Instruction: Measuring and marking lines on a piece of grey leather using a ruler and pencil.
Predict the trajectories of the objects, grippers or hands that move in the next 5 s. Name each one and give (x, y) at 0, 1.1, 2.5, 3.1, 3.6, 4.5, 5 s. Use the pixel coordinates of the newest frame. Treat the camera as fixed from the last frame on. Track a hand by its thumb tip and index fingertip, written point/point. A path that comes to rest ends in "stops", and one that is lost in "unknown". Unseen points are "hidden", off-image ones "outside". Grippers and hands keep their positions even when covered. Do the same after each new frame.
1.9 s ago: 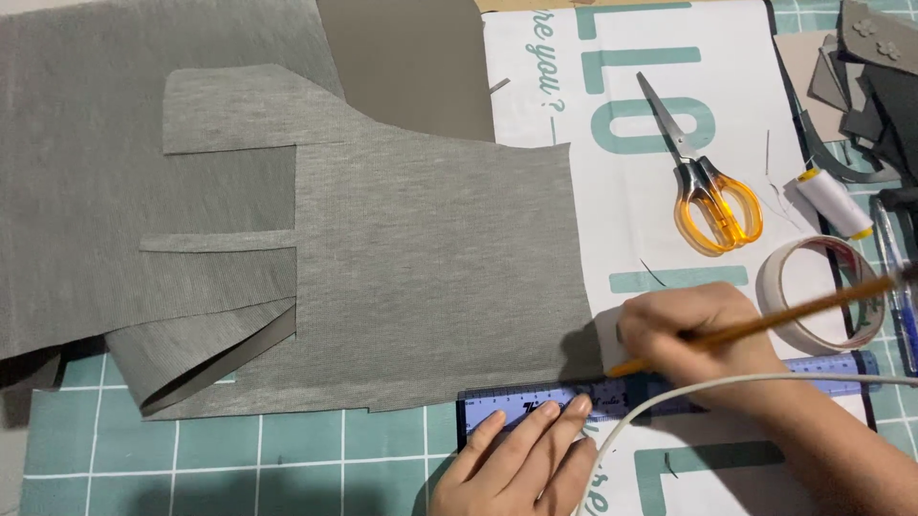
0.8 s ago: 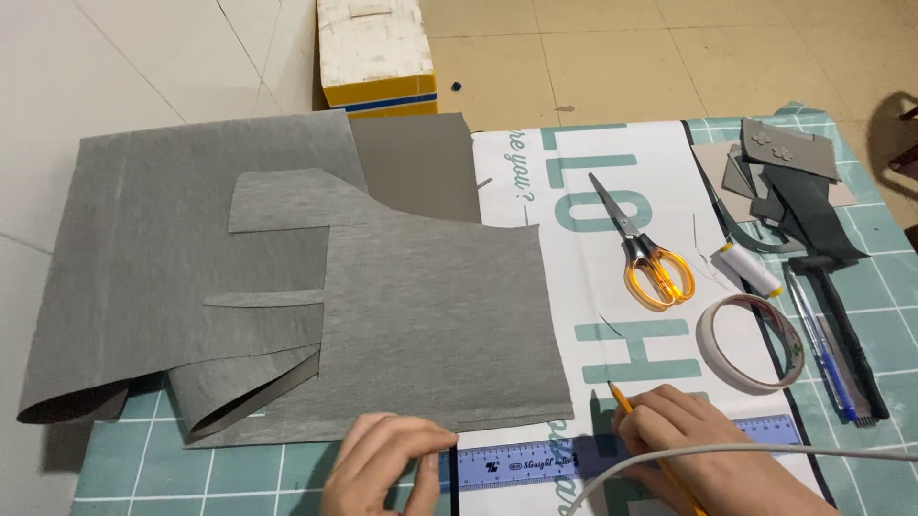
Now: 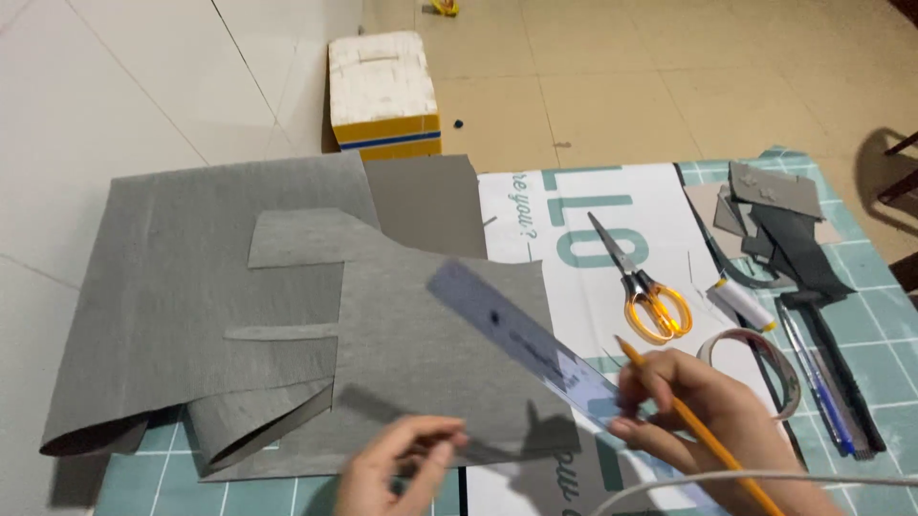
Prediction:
blue transparent ruler: (559, 370) (536, 364) (528, 315) (524, 302) stops
orange pencil: (703, 431) (710, 422) (680, 433) (680, 432) (679, 434) (671, 428) (720, 412)
left hand: (443, 458)/(458, 433) (531, 401)/(525, 396) (549, 435)/(528, 349) (543, 421)/(526, 348) stops
right hand: (618, 438)/(664, 418) (617, 371)/(635, 370) (606, 390)/(620, 382) (609, 398)/(623, 389) (608, 401)/(622, 393) (607, 402)/(620, 395) (649, 363)/(610, 372)

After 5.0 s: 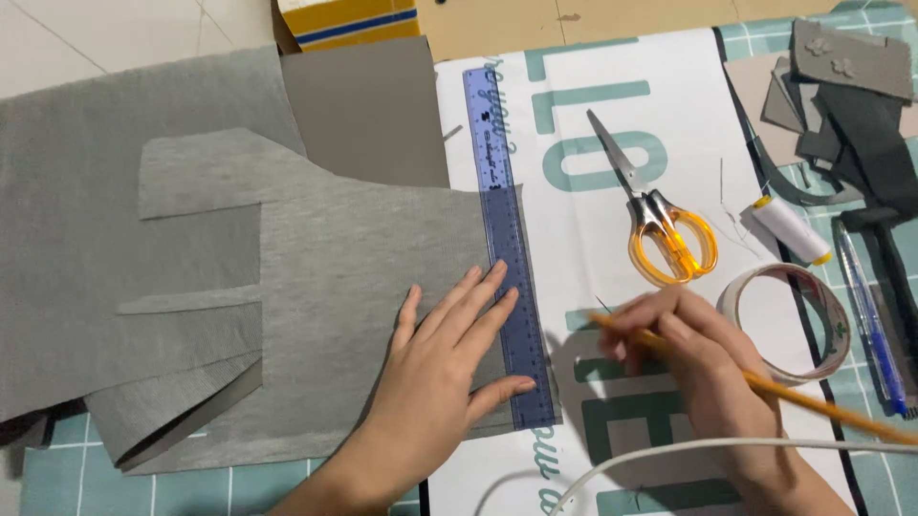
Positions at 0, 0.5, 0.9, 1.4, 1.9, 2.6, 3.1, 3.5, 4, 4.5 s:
orange pencil: (760, 381) (735, 389) (728, 395) (726, 393) (723, 392) (713, 396) (710, 393) (710, 386) (706, 387) (710, 396)
right hand: (669, 318)/(618, 328) (585, 376)/(603, 428) (583, 380)/(607, 429) (588, 368)/(588, 405) (595, 353)/(587, 393) (597, 341)/(585, 367) (580, 337)/(570, 354) (593, 317)/(577, 342) (580, 321)/(568, 345) (579, 325)/(572, 357)

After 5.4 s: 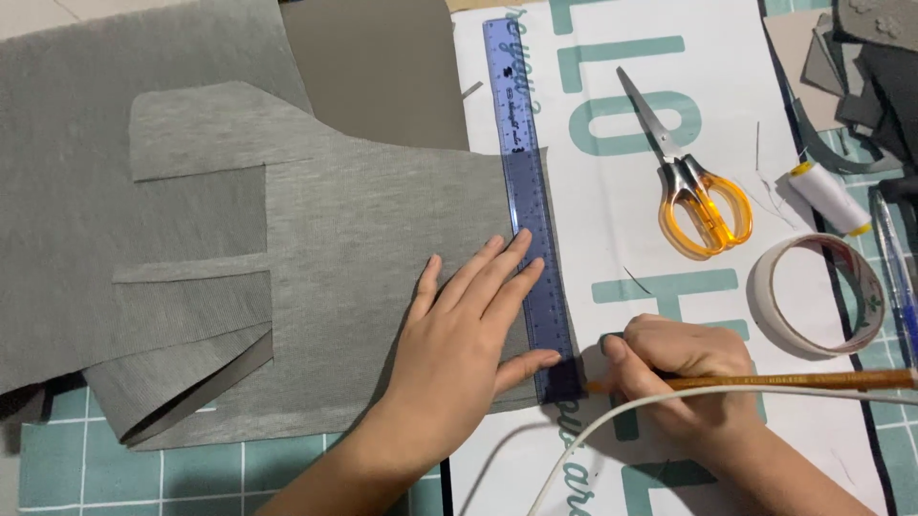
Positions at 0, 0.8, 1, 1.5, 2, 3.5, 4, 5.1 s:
blue transparent ruler: (532, 208) (530, 207) (533, 207) (531, 208) (505, 217) (340, 276) (436, 331) (561, 323)
orange pencil: (767, 383) (740, 377) (735, 380) (759, 352) (811, 344) (717, 477) (751, 415) (766, 349)
left hand: (557, 361)/(535, 271) (557, 359)/(535, 268) (557, 359)/(535, 268) (554, 355)/(530, 268) (541, 366)/(514, 277) (509, 444)/(489, 419) (434, 384)/(459, 382) (532, 425)/(521, 348)
right hand: (606, 349)/(630, 401) (592, 292)/(592, 319) (595, 291)/(589, 320) (598, 326)/(613, 382) (776, 269)/(682, 321) (569, 471)/(611, 441) (665, 392)/(683, 391) (664, 315)/(709, 298)

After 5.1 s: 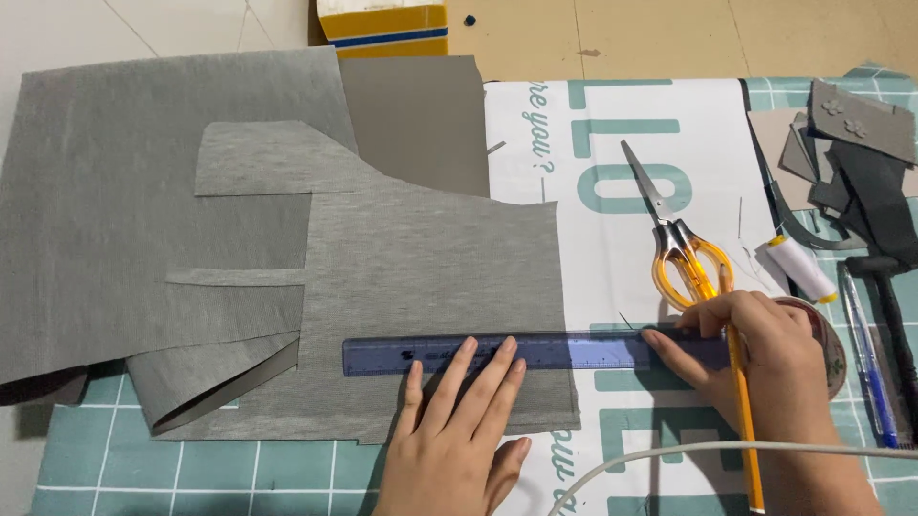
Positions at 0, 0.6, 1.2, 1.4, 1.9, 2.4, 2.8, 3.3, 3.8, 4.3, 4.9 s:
blue transparent ruler: (559, 351) (555, 349) (552, 348) (553, 347) (544, 349) (551, 343) (556, 346) (545, 356) (541, 354) (530, 352) (527, 351)
orange pencil: (742, 387) (723, 381) (722, 382) (722, 380) (720, 378) (726, 375) (789, 352) (661, 327) (659, 327) (599, 292) (592, 291)
left hand: (529, 443)/(523, 369) (529, 443)/(526, 366) (527, 436)/(526, 366) (528, 437)/(527, 365) (525, 437)/(525, 369) (529, 437)/(526, 368) (539, 441)/(530, 370) (443, 403)/(480, 371) (416, 419)/(449, 366) (430, 419)/(457, 361) (474, 411)/(475, 363)
right hand: (653, 352)/(692, 338) (648, 347)/(690, 328) (649, 342)/(696, 329) (648, 343)/(695, 333) (648, 344)/(686, 332) (651, 348)/(684, 328) (743, 272)/(678, 262) (561, 290)/(535, 322) (556, 288)/(533, 323) (487, 295)/(513, 327) (477, 304)/(506, 329)

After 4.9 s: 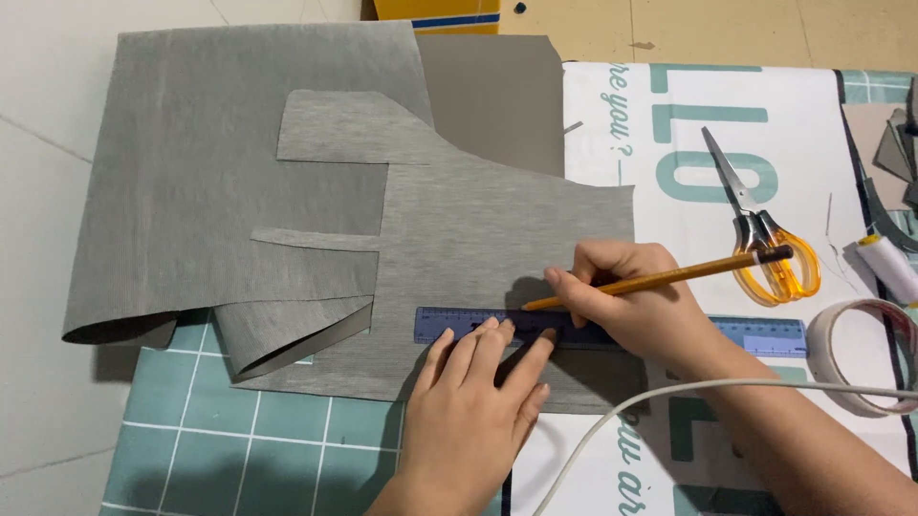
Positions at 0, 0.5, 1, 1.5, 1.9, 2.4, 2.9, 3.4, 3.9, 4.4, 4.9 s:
orange pencil: (660, 280) (739, 260) (796, 257) (725, 279) (717, 266) (676, 292) (715, 293) (890, 299) (789, 309) stops
right hand: (551, 282)/(580, 309) (622, 273)/(662, 303) (679, 270)/(696, 298) (615, 279)/(649, 308) (612, 269)/(649, 299) (567, 286)/(596, 314) (600, 294)/(644, 317) (793, 255)/(808, 253) outside outside outside

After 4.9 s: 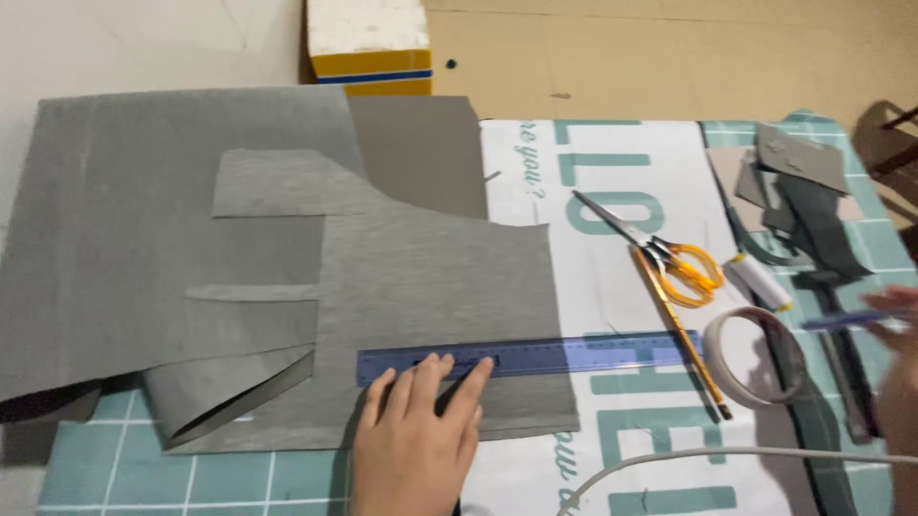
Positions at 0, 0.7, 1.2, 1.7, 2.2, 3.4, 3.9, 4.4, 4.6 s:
blue ballpoint pen: (868, 317) (541, 306) (524, 328) (537, 331) (624, 321) outside (882, 337) (815, 323) (806, 339)
left hand: (471, 418)/(482, 366) (457, 424)/(474, 373) (464, 420)/(472, 370) (460, 417)/(471, 370) (461, 416)/(478, 361) (462, 419)/(480, 366) (454, 425)/(476, 377) (463, 419)/(481, 371) (451, 416)/(477, 370)
right hand: (858, 293)/(842, 281) (487, 300)/(479, 304) (470, 329)/(501, 344) (479, 334)/(510, 349) (555, 322)/(589, 341) outside (908, 293)/(859, 365) (706, 318)/(728, 311) (676, 325)/(694, 316)

